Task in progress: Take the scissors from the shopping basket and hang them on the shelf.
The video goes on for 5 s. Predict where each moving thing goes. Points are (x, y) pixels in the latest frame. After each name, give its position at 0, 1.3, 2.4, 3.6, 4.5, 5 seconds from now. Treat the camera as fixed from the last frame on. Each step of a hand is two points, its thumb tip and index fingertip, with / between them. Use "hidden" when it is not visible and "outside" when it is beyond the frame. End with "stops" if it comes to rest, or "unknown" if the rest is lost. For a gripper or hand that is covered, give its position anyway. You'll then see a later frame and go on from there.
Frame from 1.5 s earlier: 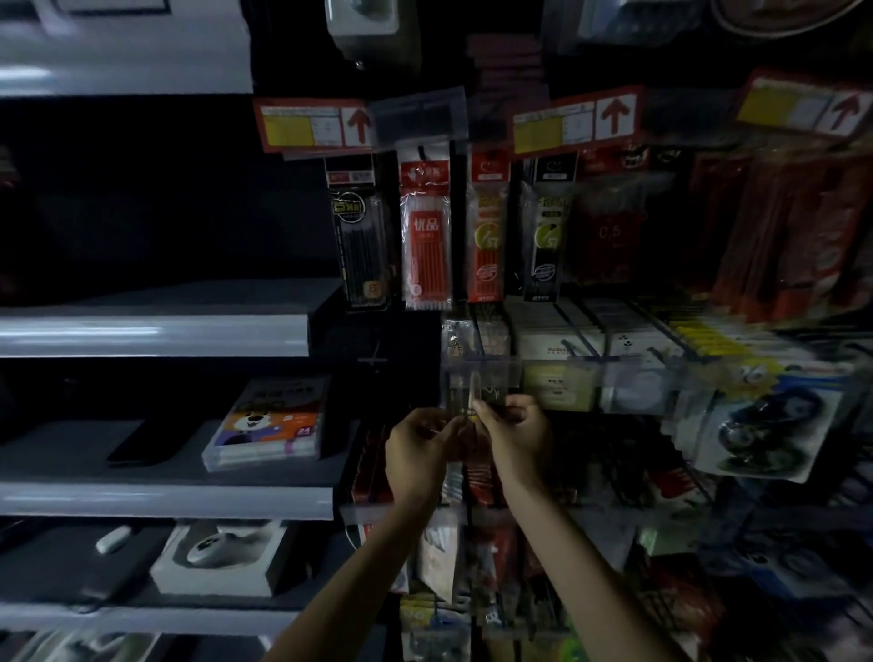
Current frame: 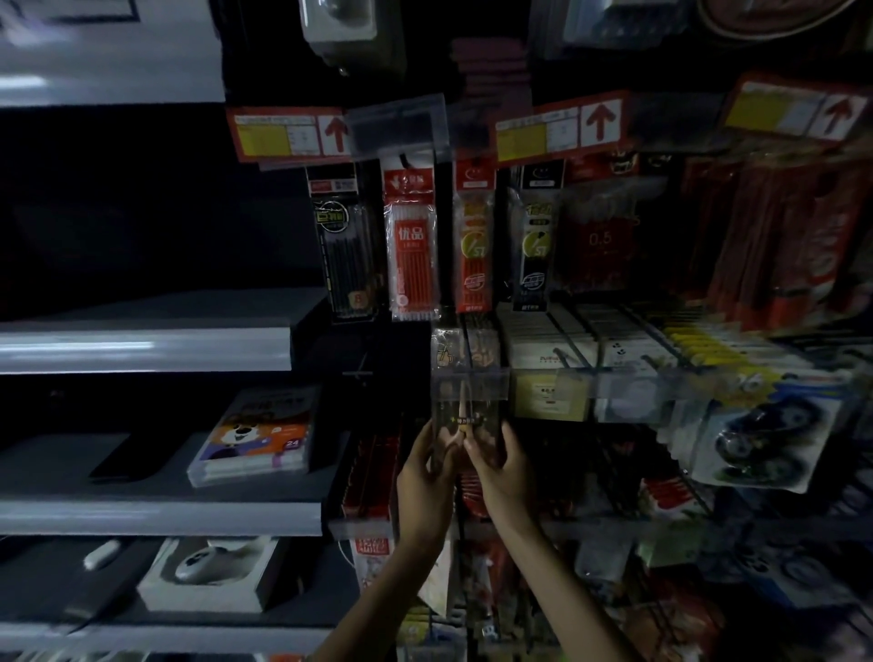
left hand: (457, 448)/(445, 419) outside unknown
right hand: (465, 439)/(496, 420) outside unknown

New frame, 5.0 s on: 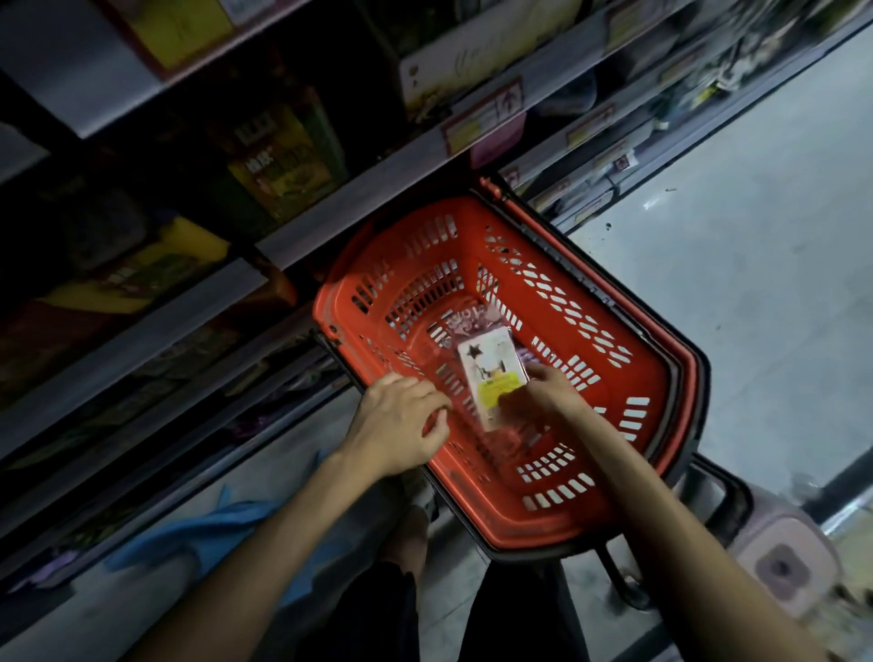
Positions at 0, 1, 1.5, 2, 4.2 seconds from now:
pink scissors in brown card pack: (490, 369) (438, 371) (439, 375) (439, 375) outside
purple scissors in dark card pack: hidden (488, 346) (488, 346) (492, 350) outside
left hand: (446, 410)/(446, 405) (435, 372)/(440, 369) (435, 373)/(439, 372) (436, 373)/(439, 374) outside
right hand: (506, 392)/(505, 374) (508, 392)/(493, 362) (488, 397)/(483, 379) (482, 379)/(481, 364) outside

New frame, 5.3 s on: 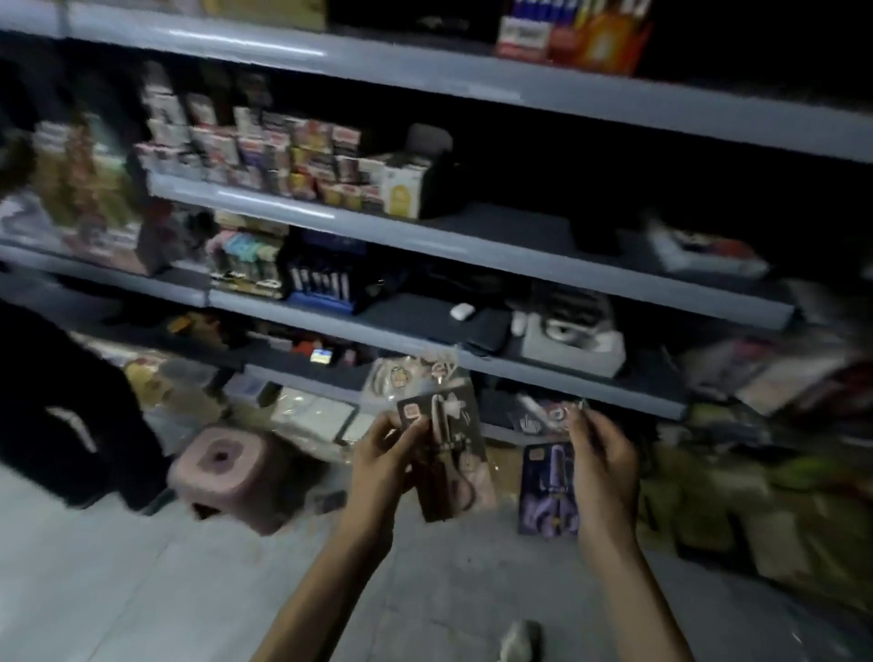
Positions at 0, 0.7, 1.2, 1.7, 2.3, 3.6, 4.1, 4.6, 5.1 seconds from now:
pink scissors in brown card pack: (445, 444) outside outside outside outside outside outside outside outside
purple scissors in dark card pack: (551, 478) outside outside outside outside outside outside outside outside
left hand: (421, 424)/(426, 432) outside outside outside outside outside outside outside outside
right hand: (575, 409)/(563, 408) outside outside outside outside outside outside outside outside

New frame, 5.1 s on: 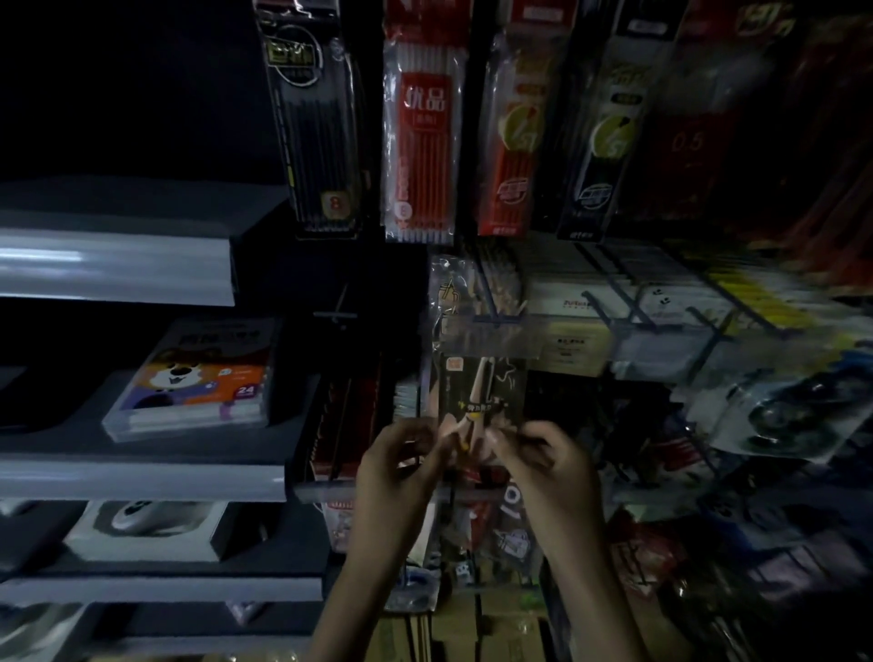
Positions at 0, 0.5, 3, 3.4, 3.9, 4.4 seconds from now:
pink scissors in brown card pack: (479, 393) (471, 361) (478, 368) stops
purple scissors in dark card pack: (516, 525) (495, 505) (562, 600) (544, 631) (561, 574) (572, 490)
left hand: (450, 440)/(448, 436) (447, 406)/(438, 411) (539, 661)/(540, 602) outside/(518, 644) (507, 554)/(515, 546) (465, 395)/(454, 378)
right hand: (492, 433)/(499, 442) (488, 398)/(500, 414) (566, 517)/(562, 520) (608, 554)/(579, 540) (572, 521)/(570, 516) (583, 430)/(580, 441)

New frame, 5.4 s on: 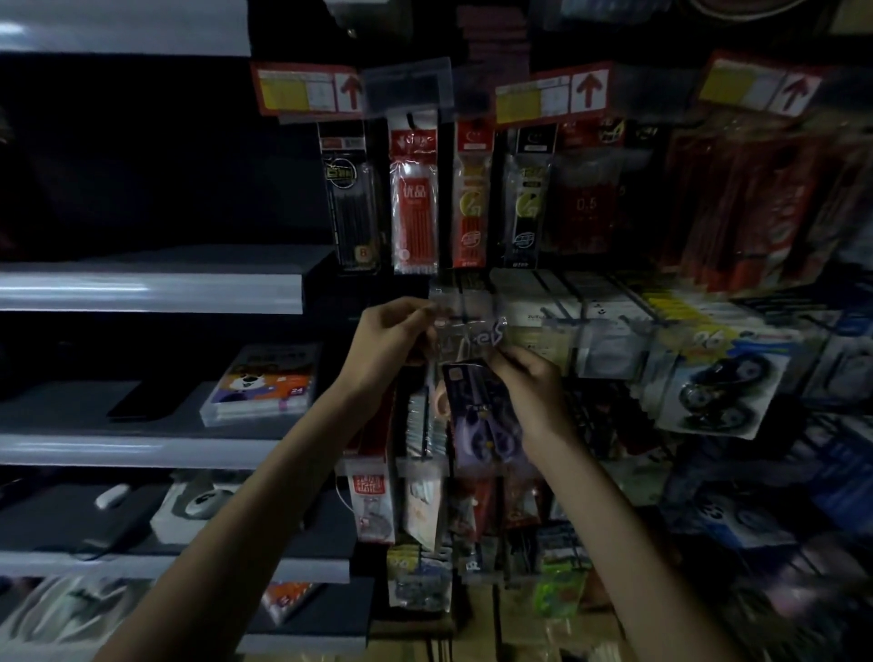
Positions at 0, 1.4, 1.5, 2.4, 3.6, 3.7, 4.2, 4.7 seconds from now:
purple scissors in dark card pack: (479, 403) (466, 389) (467, 384) (461, 365) (460, 364) (461, 364) (441, 370) hidden
left hand: (429, 307)/(447, 315) (424, 358)/(439, 351) (424, 375)/(430, 359) (441, 387)/(432, 379) (440, 386)/(435, 387) (439, 391)/(432, 388) (371, 457)/(366, 437) outside
right hand: (485, 346)/(480, 352) (478, 337)/(479, 340) (478, 341)/(480, 344) (467, 377)/(487, 366) (467, 378)/(500, 356) (468, 381)/(500, 358) (394, 455)/(404, 435) outside

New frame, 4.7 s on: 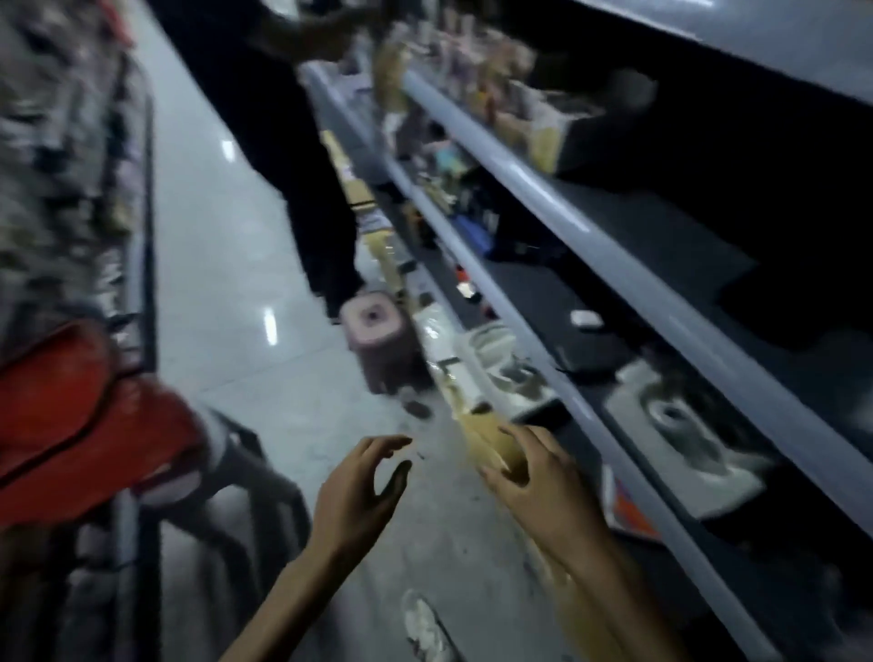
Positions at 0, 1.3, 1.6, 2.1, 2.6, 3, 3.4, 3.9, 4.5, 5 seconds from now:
purple scissors in dark card pack: hidden (124, 434) (124, 434) (124, 434) (124, 441) (101, 443) (34, 375) (76, 313) (271, 289) (403, 385)
left hand: (406, 468)/(409, 441) (31, 420)/(16, 437) (39, 436)/(39, 454) (24, 448)/(23, 459) (18, 455)/(24, 459) (24, 455)/(32, 461) (21, 428)/(12, 437) (63, 292)/(73, 294) (253, 268)/(271, 272) (400, 354)/(417, 377)
right hand: (479, 466)/(496, 426) (80, 399)/(98, 393) (85, 407)/(104, 400) (112, 431)/(113, 434) (124, 434)/(143, 438) (99, 429)/(102, 433) (39, 373)/(29, 373) (74, 310)/(53, 289) (273, 285)/(296, 267) (434, 370)/(440, 365)

